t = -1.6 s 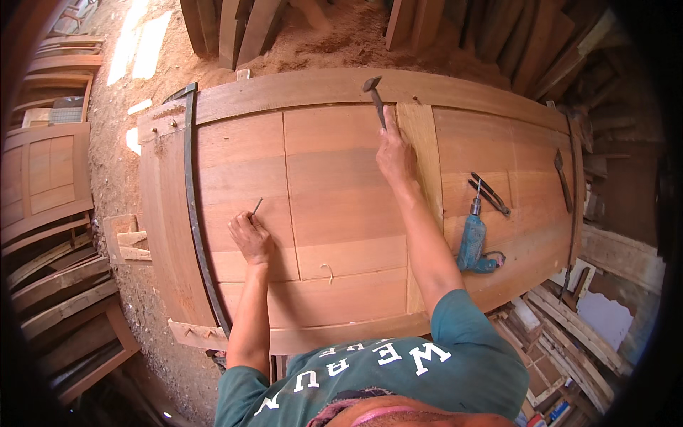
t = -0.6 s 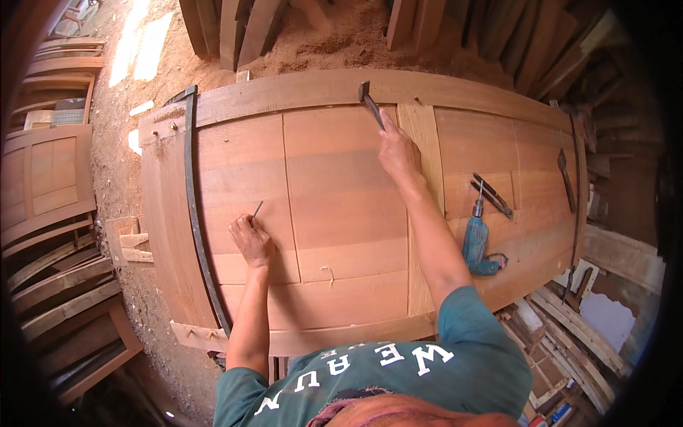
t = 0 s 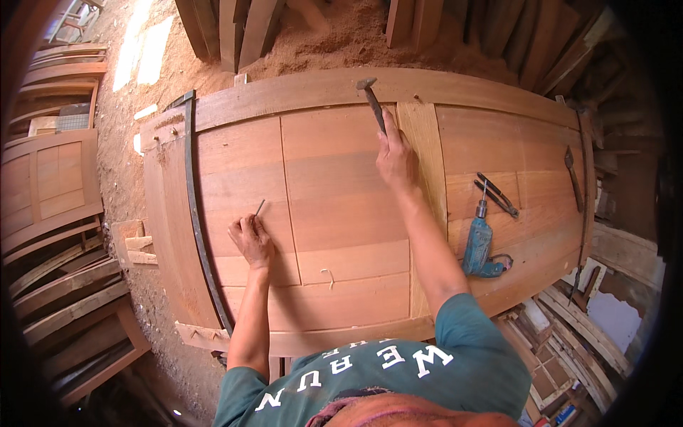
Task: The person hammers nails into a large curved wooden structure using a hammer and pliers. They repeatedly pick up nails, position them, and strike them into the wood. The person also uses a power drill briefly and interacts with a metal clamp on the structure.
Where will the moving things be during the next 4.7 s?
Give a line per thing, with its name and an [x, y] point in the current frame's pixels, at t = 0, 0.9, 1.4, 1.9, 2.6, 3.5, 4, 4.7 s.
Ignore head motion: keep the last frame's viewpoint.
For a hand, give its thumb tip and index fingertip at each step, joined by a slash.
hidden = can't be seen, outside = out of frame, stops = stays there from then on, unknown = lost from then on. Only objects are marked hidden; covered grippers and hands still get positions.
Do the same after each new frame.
dark-handled hammer: [377, 109] [404, 132] [392, 125] [379, 108] [369, 117] [237, 127] [224, 117] [220, 122]
thin metal nail punch: [259, 209] [348, 112] [353, 113] [349, 110] [354, 115] [215, 174] stops
left hand: [255, 219]/[253, 217] [348, 123]/[346, 122] [350, 125]/[350, 123] [348, 122]/[347, 121] [351, 124]/[350, 123] [216, 183]/[214, 182] stops
right hand: [379, 138]/[384, 113] [409, 156]/[414, 134] [397, 147]/[402, 125] [386, 133]/[389, 109] [382, 142]/[383, 119] [260, 145]/[246, 123] [248, 137]/[231, 120] [244, 139]/[225, 119]

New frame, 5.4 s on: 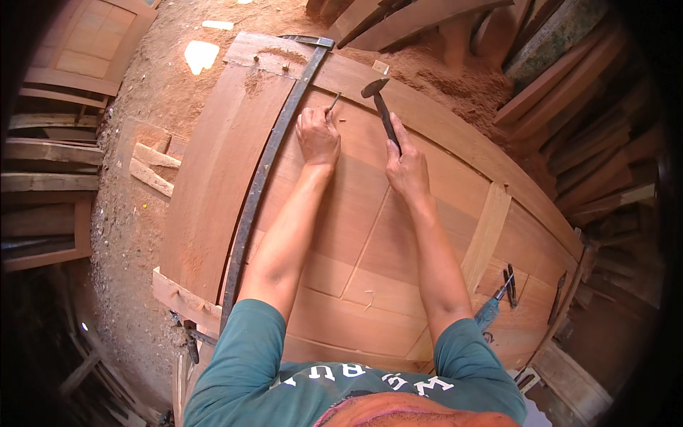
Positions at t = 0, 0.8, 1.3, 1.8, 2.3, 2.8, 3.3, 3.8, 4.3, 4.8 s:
dark-handled hammer: [384, 114] [359, 103] [371, 108] [411, 136] [395, 147] [353, 103] [417, 239] [378, 322] [381, 364] [395, 393]
thin metal nail punch: [333, 104] [337, 105] [334, 104] [317, 79] [333, 104] [335, 103] [342, 165] [357, 314] [369, 358] [391, 383]
left hand: [329, 113]/[327, 111] [332, 112]/[329, 111] [332, 112]/[328, 110] [314, 87]/[316, 90] [328, 111]/[325, 111] [331, 110]/[330, 109] [339, 168]/[343, 160] [357, 323]/[356, 318] [365, 364]/[364, 363] [384, 386]/[386, 385]
right hand: [389, 142]/[393, 114] [372, 130]/[369, 101] [378, 138]/[380, 107] [412, 164]/[421, 135] [399, 177]/[406, 147] [365, 131]/[363, 101] [411, 259]/[416, 248] [368, 337]/[376, 333] [364, 378]/[372, 372] [378, 399]/[382, 397]

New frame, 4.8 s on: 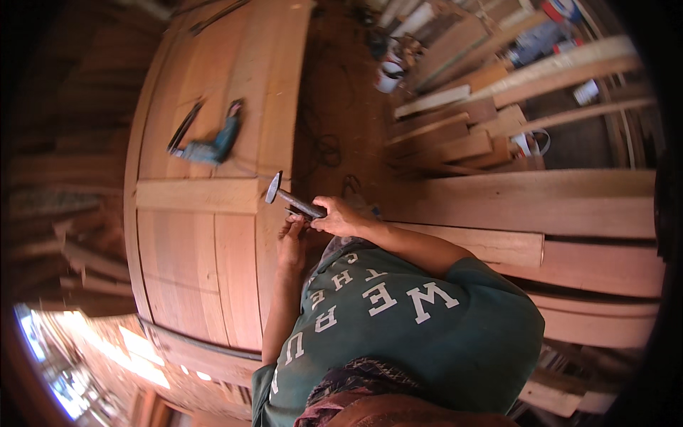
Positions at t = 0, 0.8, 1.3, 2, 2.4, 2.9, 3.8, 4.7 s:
dark-handled hammer: [300, 205] [531, 165] [527, 161] [409, 123] [400, 117] [351, 67] [394, 104] [421, 68]
black metal pliers: [186, 126] [186, 126] [186, 126] [186, 126] [186, 126] [186, 126] [188, 118] [402, 54]
teal power drill: [208, 152] [208, 152] [208, 152] [208, 152] [212, 166] [213, 142] stops
left hand: [298, 218]/[298, 217] [273, 185]/[255, 168] [271, 190]/[257, 175] [256, 187]/[245, 180] [195, 168]/[189, 195] [193, 153]/[172, 152] [188, 128]/[186, 122] [405, 72]/[398, 69]
right hand: [311, 224]/[314, 215] [539, 156]/[539, 160] [532, 157]/[530, 159] [404, 127]/[406, 126] [392, 111]/[392, 112] [362, 79]/[365, 76] [396, 115]/[402, 115] [409, 84]/[415, 85]

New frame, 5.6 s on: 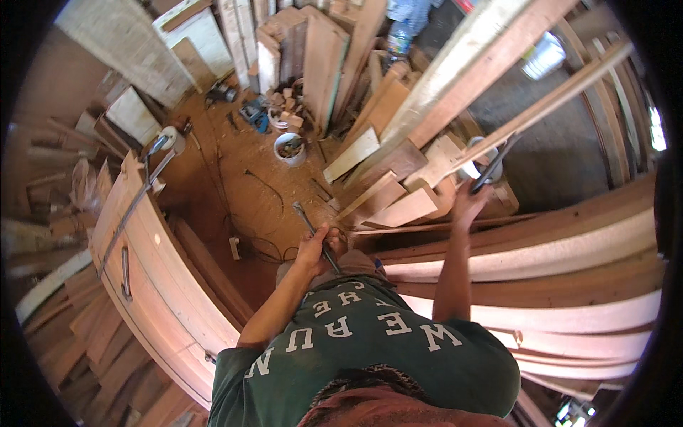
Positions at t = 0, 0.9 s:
dark-handled hammer: [491, 168] [279, 191]
black metal pliers: [316, 235] [253, 200]
left hand: [326, 224]/[331, 231] [267, 204]/[268, 208]
right hand: [465, 181]/[472, 180] [278, 203]/[283, 207]

